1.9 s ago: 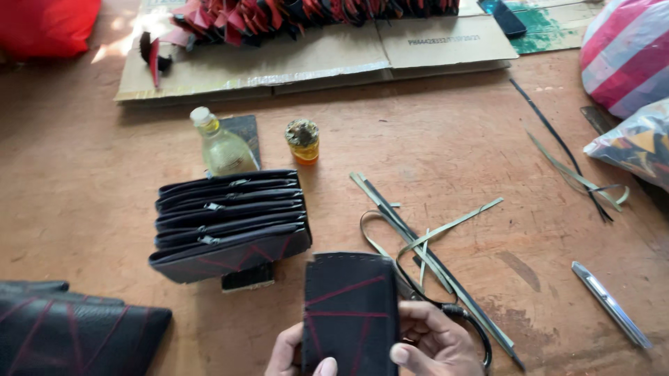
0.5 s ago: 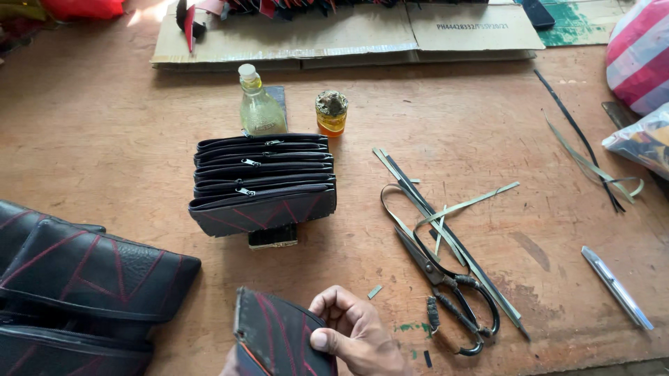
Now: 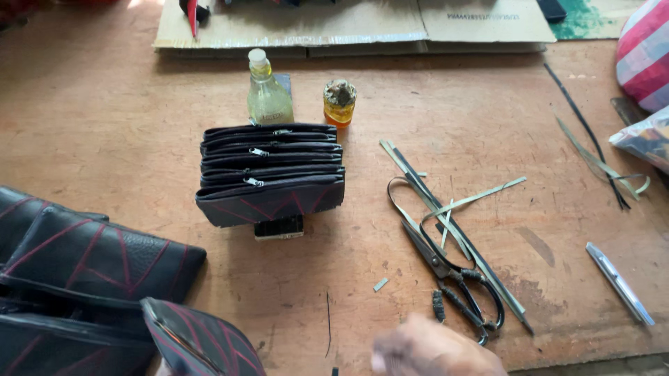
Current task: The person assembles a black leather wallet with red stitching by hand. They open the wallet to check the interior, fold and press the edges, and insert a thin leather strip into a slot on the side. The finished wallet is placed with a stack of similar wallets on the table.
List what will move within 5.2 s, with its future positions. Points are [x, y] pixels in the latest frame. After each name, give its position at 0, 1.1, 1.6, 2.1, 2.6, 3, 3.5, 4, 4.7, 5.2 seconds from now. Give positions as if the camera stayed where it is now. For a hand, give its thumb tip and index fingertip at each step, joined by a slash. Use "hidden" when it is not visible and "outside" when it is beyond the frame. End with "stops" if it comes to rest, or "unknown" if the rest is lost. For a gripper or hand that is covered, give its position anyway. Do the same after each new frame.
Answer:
black leather wallet with red stitching and orange lining: [204, 343] [269, 346] [384, 349] [348, 315] [357, 319] [358, 320] [353, 319] [352, 312] [349, 305] [345, 301]
left hand: [249, 331]/[245, 311] [258, 320]/[257, 309] outside/[362, 358] [363, 321]/[362, 290] [356, 301]/[365, 288] [358, 293]/[358, 293] [358, 294]/[356, 296] [353, 291]/[358, 286] [354, 313]/[361, 287] [337, 286]/[335, 279]
right hand: [384, 346]/[379, 335] [323, 324]/[303, 309] [396, 361]/[388, 327] [377, 327]/[366, 283] [378, 290]/[371, 282] [380, 290]/[382, 296] [378, 297]/[392, 294] [371, 285]/[375, 281] [372, 306]/[370, 270] [364, 267]/[360, 264]

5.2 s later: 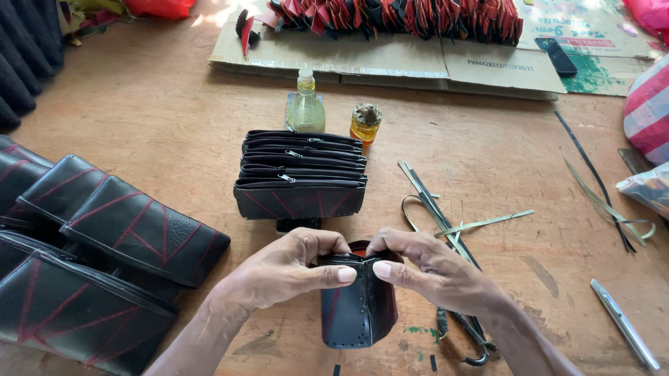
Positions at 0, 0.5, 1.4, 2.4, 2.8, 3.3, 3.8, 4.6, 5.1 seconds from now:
black leather wallet with red stitching and orange lining: [359, 298] [352, 297] [361, 318] [365, 295] [365, 314] [369, 319] [370, 316] [367, 309] [373, 310]
left hand: [355, 278]/[351, 275] [348, 276]/[354, 262] [364, 349]/[377, 259] [367, 267]/[371, 263] [372, 286]/[378, 287] [377, 298]/[382, 302] [383, 287]/[387, 289] [381, 288]/[383, 286] [384, 278]/[389, 292]
right hand: [378, 269]/[374, 268] [365, 263]/[365, 231] [383, 304]/[376, 291] [384, 271]/[384, 269] [395, 286]/[393, 291] [399, 302]/[404, 306] [403, 291]/[407, 297] [403, 299]/[402, 294] [400, 288]/[410, 291]

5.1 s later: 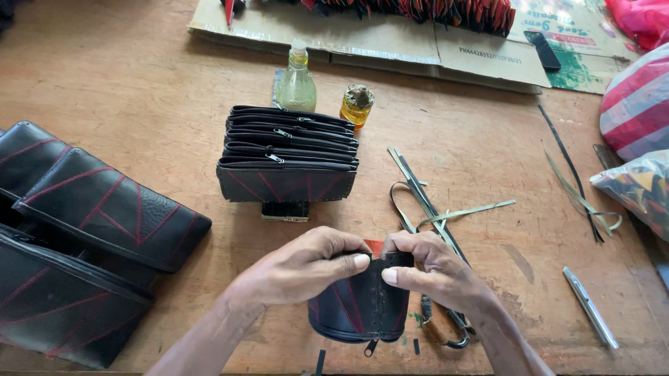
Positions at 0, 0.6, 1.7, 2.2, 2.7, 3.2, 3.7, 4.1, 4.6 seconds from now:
black leather wallet with red stitching and orange lining: [361, 296] [359, 292] [367, 302] [362, 295] [357, 287] [325, 257] [330, 270] [346, 268] [347, 284]
left hand: [374, 264]/[378, 277] [377, 323]/[371, 320] [366, 290]/[366, 282] [363, 281]/[360, 277] [354, 279]/[357, 268] [334, 271]/[341, 253] [345, 283]/[342, 262] [354, 347]/[345, 344] [350, 275]/[343, 261]
right hand: [388, 274]/[397, 277] [434, 224]/[408, 212] [384, 287]/[379, 280] [373, 279]/[378, 280] [363, 264]/[363, 266] [359, 287]/[374, 244] [360, 273]/[364, 258] [367, 275]/[375, 262] [358, 275]/[362, 266]

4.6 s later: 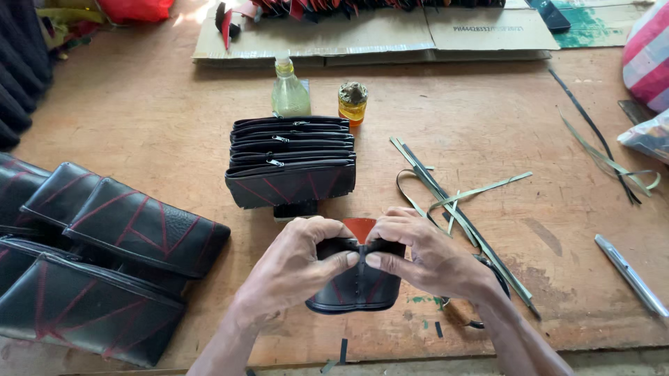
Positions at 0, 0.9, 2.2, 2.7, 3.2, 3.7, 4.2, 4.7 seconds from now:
black leather wallet with red stitching and orange lining: [356, 272] [346, 284] [376, 313] [376, 314] [373, 314] [379, 312] stops
left hand: [356, 262]/[350, 250] [341, 337]/[348, 329] [360, 271]/[369, 256] [363, 267]/[368, 252] [365, 266]/[368, 252] [360, 262]/[364, 243] [359, 258]/[368, 249] [355, 262]/[362, 245]
right hand: [367, 262]/[371, 254] [360, 339]/[367, 331] [373, 274]/[374, 260] [372, 275]/[372, 260] [372, 272]/[373, 258] [373, 265]/[371, 257] [372, 264]/[373, 262] [375, 272]/[373, 260]

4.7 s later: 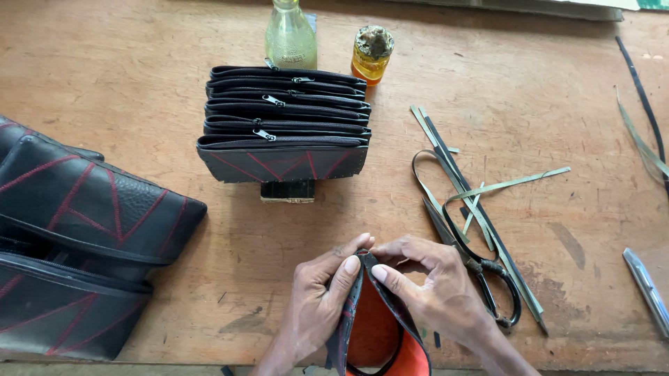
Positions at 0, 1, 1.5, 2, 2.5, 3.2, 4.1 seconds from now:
black leather wallet with red stitching and orange lining: [376, 319] [373, 323] [373, 324] [370, 307] [370, 310] [366, 308] [366, 317]
left hand: [355, 259]/[364, 237] [359, 284]/[359, 237] [359, 285]/[359, 237] [364, 255]/[361, 206] [364, 271]/[359, 218] [359, 276]/[354, 218] [361, 308]/[341, 240]
right hand: [377, 272]/[375, 255] [383, 288]/[378, 258] [380, 292]/[379, 266] [376, 255]/[384, 239] [381, 279]/[382, 250] [371, 277]/[380, 267] [380, 314]/[378, 261]

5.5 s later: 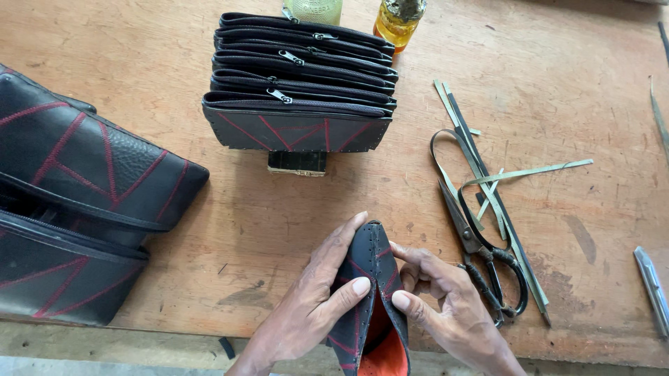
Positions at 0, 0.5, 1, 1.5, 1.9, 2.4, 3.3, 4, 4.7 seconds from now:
black leather wallet with red stitching and orange lining: [370, 301] [372, 303] [370, 303] [370, 303] [369, 302] [366, 305] [353, 262] [360, 269] [363, 272]
left hand: [368, 278]/[360, 218] [369, 292]/[360, 217] [364, 312]/[362, 220] [364, 311]/[354, 215] [365, 313]/[356, 216] [364, 284]/[367, 221] [344, 302]/[317, 281] [361, 275]/[349, 241] [359, 272]/[349, 237]
right hand: [393, 298]/[389, 250] [387, 300]/[388, 249] [389, 300]/[390, 249] [381, 302]/[389, 255] [380, 300]/[388, 257] [374, 298]/[387, 267] [371, 290]/[390, 218] [380, 257]/[394, 233] [373, 262]/[397, 253]

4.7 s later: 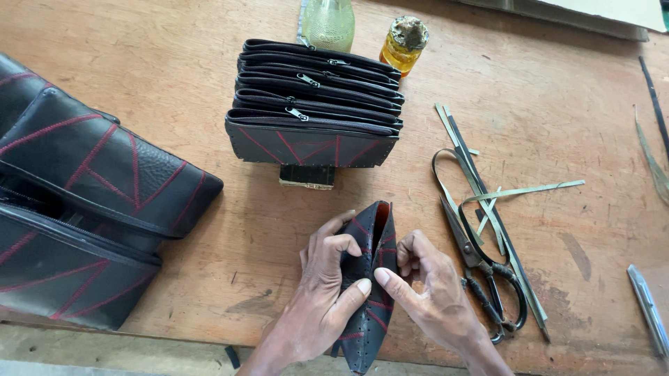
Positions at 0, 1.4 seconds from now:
black leather wallet with red stitching and orange lining: [368, 284] [373, 297]

